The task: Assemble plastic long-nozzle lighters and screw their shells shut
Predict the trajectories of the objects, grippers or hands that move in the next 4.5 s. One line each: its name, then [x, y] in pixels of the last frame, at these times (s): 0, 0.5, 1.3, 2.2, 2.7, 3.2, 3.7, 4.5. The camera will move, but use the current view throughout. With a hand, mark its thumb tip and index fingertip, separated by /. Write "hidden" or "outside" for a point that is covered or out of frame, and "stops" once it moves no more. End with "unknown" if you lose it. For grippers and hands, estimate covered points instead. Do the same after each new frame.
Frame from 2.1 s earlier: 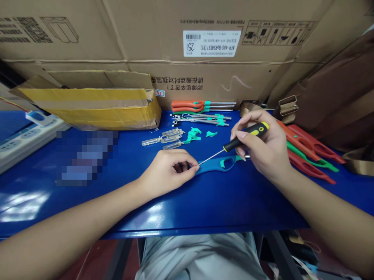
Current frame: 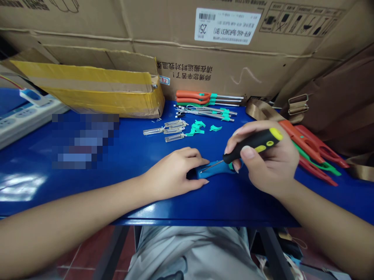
black and yellow screwdriver: [244, 149] [239, 148] [221, 141] [225, 153] [222, 150] [233, 154] [226, 146] [222, 144]
right hand: [240, 147]/[239, 137] [229, 149]/[233, 124] [220, 146]/[207, 110] [227, 153]/[210, 122] [225, 154]/[213, 120] [215, 160]/[211, 132] [236, 145]/[213, 112] [222, 149]/[208, 121]

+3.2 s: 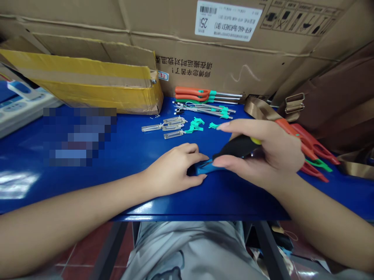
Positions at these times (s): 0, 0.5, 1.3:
black and yellow screwdriver: [234, 149] [227, 141] [223, 140]
right hand: [216, 155]/[213, 127] [237, 141]/[215, 107] [223, 145]/[210, 116]

